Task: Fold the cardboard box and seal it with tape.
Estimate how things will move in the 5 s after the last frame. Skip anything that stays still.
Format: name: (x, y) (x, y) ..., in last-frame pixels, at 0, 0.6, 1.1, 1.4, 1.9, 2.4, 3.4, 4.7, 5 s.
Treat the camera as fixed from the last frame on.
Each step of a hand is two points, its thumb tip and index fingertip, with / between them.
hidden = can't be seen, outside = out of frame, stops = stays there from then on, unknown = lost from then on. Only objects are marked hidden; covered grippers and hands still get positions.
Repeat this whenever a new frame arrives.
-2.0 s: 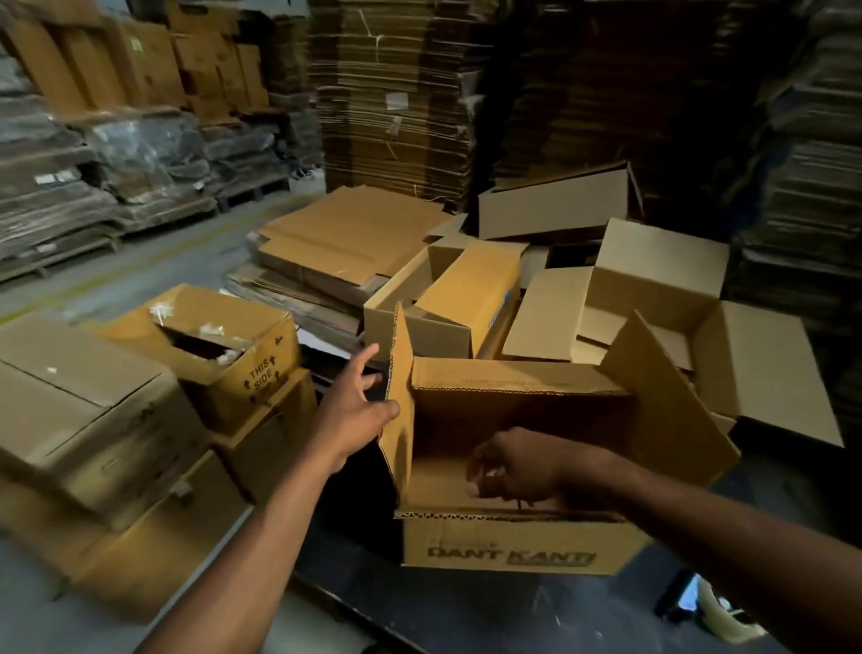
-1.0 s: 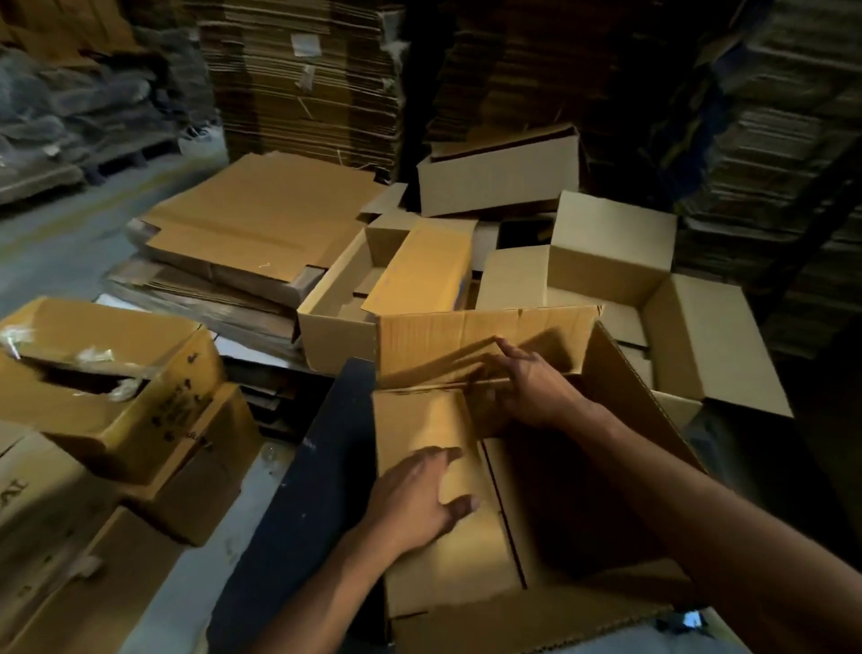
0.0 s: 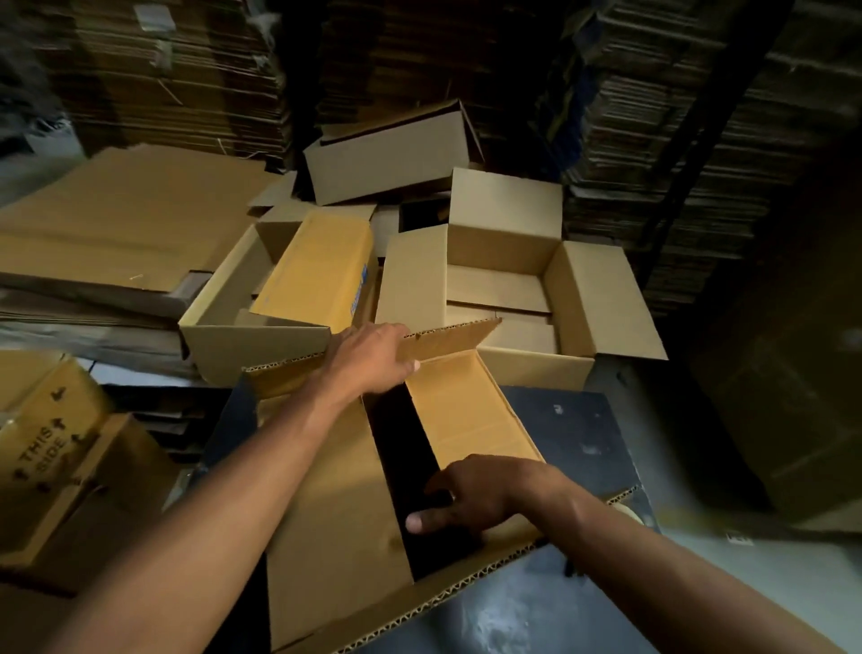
brown Patanjali cardboard box: (404, 485) (392, 479) (401, 472) (421, 482) (441, 483) (455, 480) (515, 513) (513, 507) (513, 507)
blue tape dispenser with tape roll: (613, 529) (613, 529) (613, 529) (613, 529) (613, 529) (616, 537) (530, 437) (483, 468) (449, 473)
left hand: (419, 363)/(408, 331) (419, 406)/(408, 426) (421, 458)/(416, 440) (451, 498)/(437, 430) (493, 475)/(451, 461) (519, 475)/(479, 445) (490, 531)/(449, 449) (360, 464)/(367, 472) (346, 484)/(353, 489)
right hand: (407, 524)/(429, 499) (509, 542)/(475, 510) (446, 438)/(486, 379) (484, 447)/(530, 405) (578, 470)/(568, 466) (610, 517)/(599, 502) (530, 468)/(530, 414) (495, 480)/(474, 431) (458, 476)/(434, 434)

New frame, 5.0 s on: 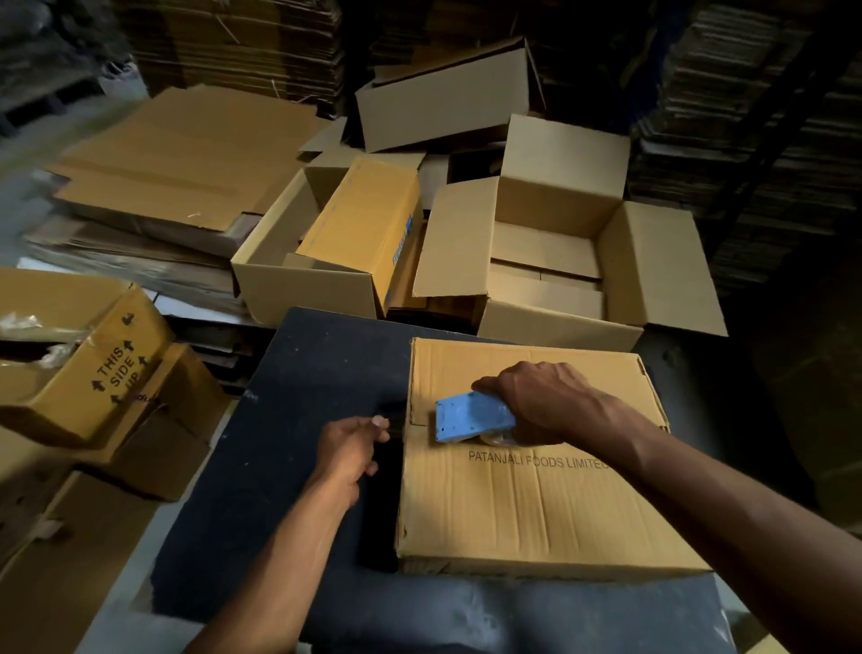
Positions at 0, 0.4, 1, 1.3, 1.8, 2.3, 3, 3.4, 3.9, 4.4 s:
brown Patanjali cardboard box: (539, 458) (528, 454) (505, 459) (526, 457) (537, 451) (566, 461) (517, 475) (514, 483) (515, 476) (519, 476)
blue tape dispenser with tape roll: (482, 419) (465, 421) (462, 422) (460, 419) (586, 413) (596, 431) (557, 448) (615, 469) (662, 491) (709, 501)
left hand: (380, 419)/(387, 425) (396, 430)/(402, 445) (424, 427)/(392, 391) (454, 463)/(426, 396) (464, 476)/(434, 404) (508, 484)/(444, 401) (481, 490)/(456, 410) (481, 496)/(458, 413) (632, 549)/(557, 438) (664, 553)/(582, 446)
right hand: (491, 423)/(470, 380) (484, 423)/(451, 380) (475, 432)/(450, 380) (478, 432)/(431, 380) (594, 427)/(547, 395) (607, 436)/(564, 405) (555, 451)/(516, 419) (615, 476)/(568, 437) (666, 504)/(613, 457) (713, 514)/(658, 462)

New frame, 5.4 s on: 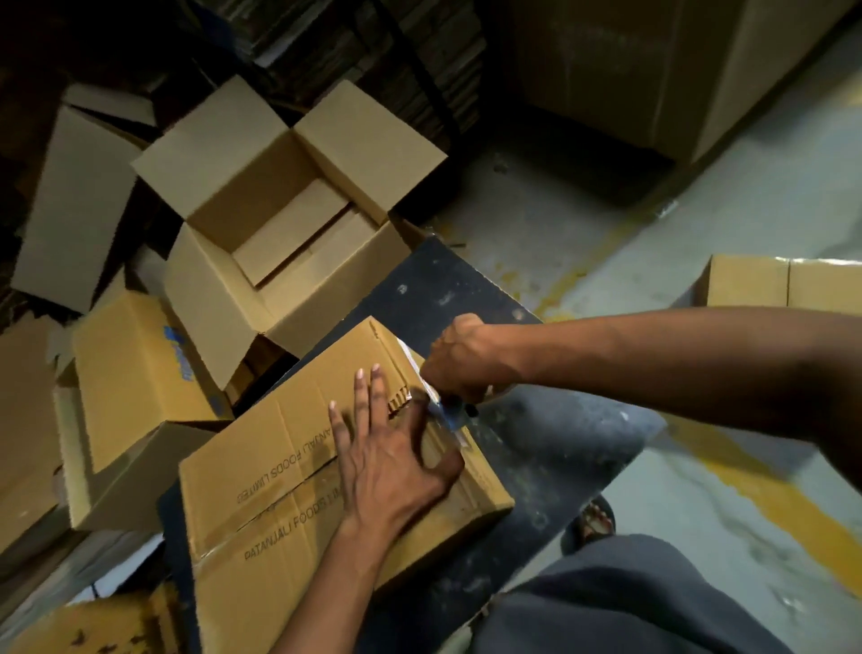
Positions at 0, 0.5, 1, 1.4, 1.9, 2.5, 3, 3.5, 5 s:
brown Patanjali cardboard box: (330, 492) (334, 472) (344, 480) (340, 483) (343, 481) (328, 485) (309, 490) (255, 532) (291, 461)
blue tape dispenser with tape roll: (458, 402) (536, 387) (541, 369) stops
left hand: (462, 445)/(424, 388) (479, 430)/(450, 397) (394, 370)/(378, 342) (391, 372)/(377, 342) (396, 370)/(378, 340) (350, 401)/(339, 372) (134, 606)/(117, 596) (185, 633)/(199, 568) (365, 498)/(310, 464)
right hand: (471, 399)/(459, 384) (527, 382)/(505, 384) (419, 325)/(420, 312) (433, 385)/(428, 377) (436, 376)/(435, 373) (398, 361)/(386, 350) (172, 546)/(174, 515) (204, 534)/(192, 503) (414, 387)/(447, 375)

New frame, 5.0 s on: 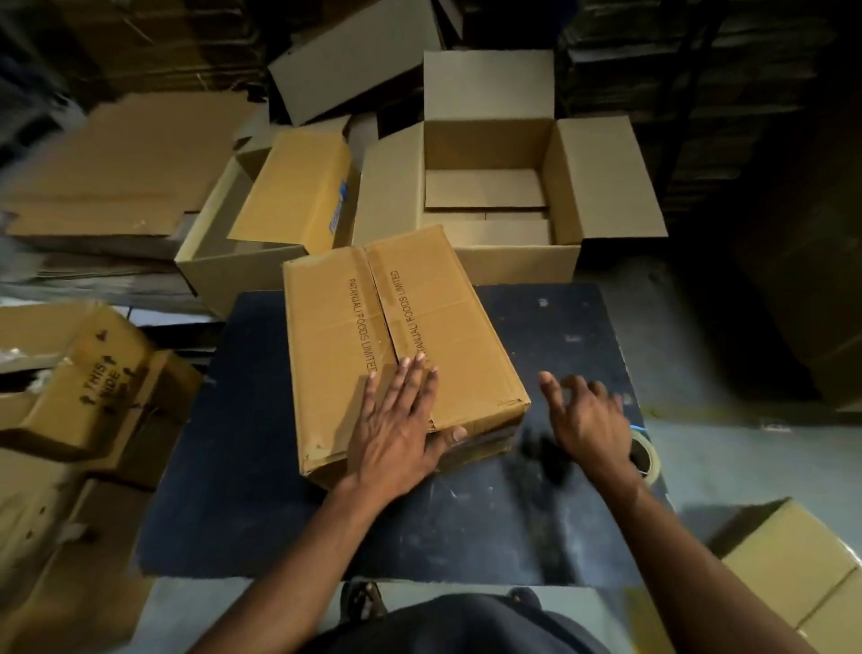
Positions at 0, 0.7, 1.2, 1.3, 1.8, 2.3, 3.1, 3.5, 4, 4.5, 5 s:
brown Patanjali cardboard box: (397, 351) (399, 352) (395, 354) (395, 354) (395, 354) (395, 354) (395, 354) (380, 357) (391, 351) (393, 358) (395, 359)
blue tape dispenser with tape roll: (640, 456) (601, 466) (550, 475) (527, 467) (348, 453) (386, 434) (373, 442) (373, 444) (399, 439) (514, 390) (534, 402)
left hand: (460, 423)/(431, 365) (471, 407)/(445, 358) (467, 415)/(509, 446) (474, 419)/(495, 434) (306, 450)/(319, 448) (264, 466)/(263, 483) (310, 466)/(323, 493) (286, 457)/(284, 472) (340, 463)/(351, 432) (331, 464)/(346, 432) (366, 484)/(351, 432)
right hand: (545, 379)/(560, 393) (599, 456)/(607, 437) (547, 498)/(540, 430) (534, 502)/(517, 428) (390, 471)/(323, 411) (401, 435)/(349, 400) (395, 439)/(340, 415) (399, 443)/(339, 421) (435, 432)/(368, 418) (552, 391)/(465, 365) (569, 401)/(497, 381)

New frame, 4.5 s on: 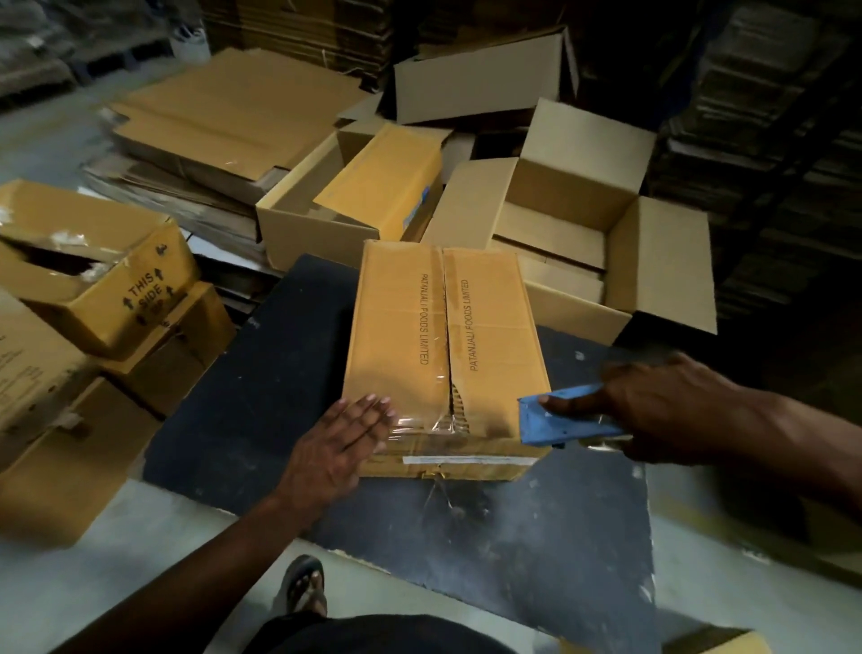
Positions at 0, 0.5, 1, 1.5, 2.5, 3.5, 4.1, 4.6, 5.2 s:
brown Patanjali cardboard box: (444, 357) (447, 359) (449, 361) (457, 362) (502, 365) (510, 380) (464, 370) (437, 364) (441, 364)
blue tape dispenser with tape roll: (571, 419) (571, 439) (594, 434) (670, 445) (594, 490) (594, 473) (603, 470) stops
left hand: (367, 432)/(387, 408) (393, 461)/(391, 410) (516, 498)/(526, 423) (516, 497)/(523, 424) (592, 487)/(554, 445) (611, 479)/(569, 452) (353, 386)/(399, 374) (339, 435)/(383, 388) (356, 444)/(388, 386)
right hand: (603, 433)/(534, 382) (608, 449)/(543, 409) (641, 443)/(571, 403) (711, 463)/(649, 412) (601, 494)/(593, 476) (597, 461)/(594, 449) (488, 491)/(474, 476) (312, 478)/(369, 455) (328, 459)/(356, 466)

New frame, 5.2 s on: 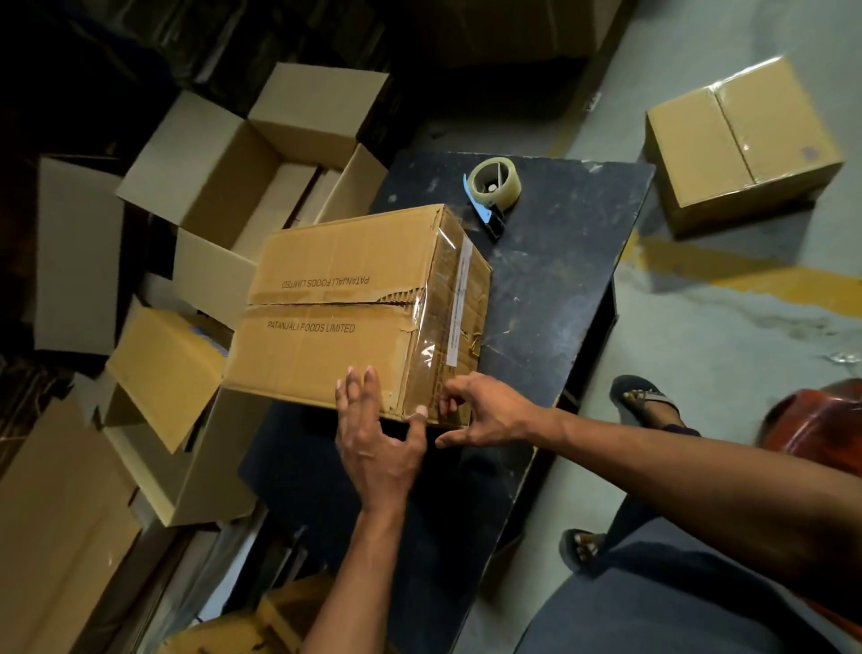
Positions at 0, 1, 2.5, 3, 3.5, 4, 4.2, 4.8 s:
brown Patanjali cardboard box: (361, 317) (357, 315) (358, 298) (355, 297) (360, 283) (360, 293) (357, 293) (358, 299)
left hand: (420, 406)/(367, 367) (434, 440)/(436, 404) (419, 218)/(404, 202) (420, 218)/(405, 202) (416, 217)/(405, 202) (413, 218)/(404, 204) (415, 218)/(405, 201) (407, 232)/(403, 209)
right hand: (434, 440)/(447, 412) (455, 415)/(455, 409) (447, 292)/(457, 217) (451, 156)/(456, 175) (473, 236)/(473, 235) (463, 224)/(447, 207) (444, 218)/(432, 169) (428, 270)/(405, 199)

